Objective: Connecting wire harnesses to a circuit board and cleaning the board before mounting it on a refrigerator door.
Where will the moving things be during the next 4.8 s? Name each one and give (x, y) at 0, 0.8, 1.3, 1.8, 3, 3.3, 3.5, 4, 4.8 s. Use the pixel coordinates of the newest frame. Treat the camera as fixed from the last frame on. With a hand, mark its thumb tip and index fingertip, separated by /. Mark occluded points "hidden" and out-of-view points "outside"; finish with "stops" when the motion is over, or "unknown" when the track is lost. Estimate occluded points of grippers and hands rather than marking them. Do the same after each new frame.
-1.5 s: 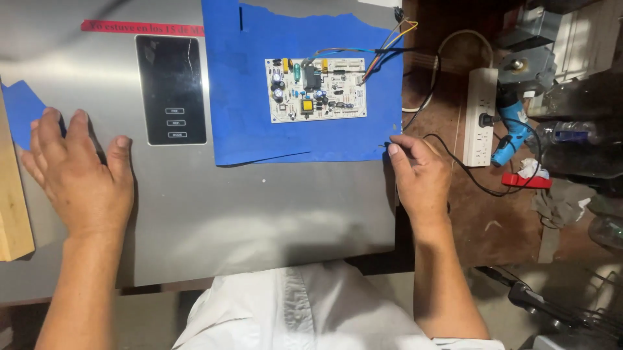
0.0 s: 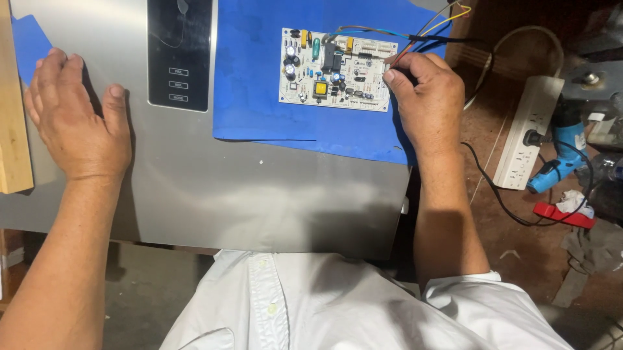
left hand: (113, 86)/(75, 59) (111, 84)/(76, 59) (112, 85)/(77, 59) (111, 84)/(77, 59) (110, 80)/(77, 59) (110, 85)/(78, 59) (109, 84)/(77, 60) (110, 80)/(55, 52) (109, 81)/(54, 52)
right hand: (389, 74)/(388, 65) (386, 68)/(391, 76) (394, 76)/(394, 62) (431, 102)/(447, 77) (414, 105)/(427, 79) stops

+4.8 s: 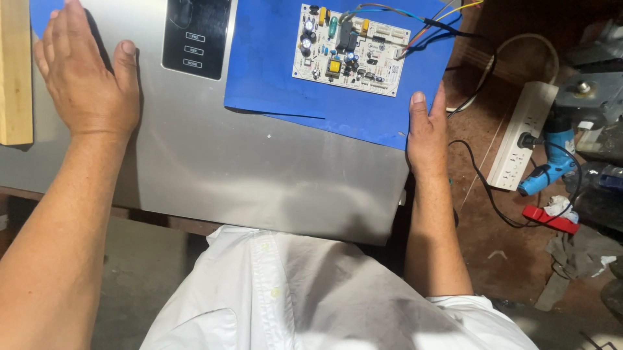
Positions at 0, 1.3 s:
left hand: (125, 40)/(72, 5) (124, 41)/(93, 16)

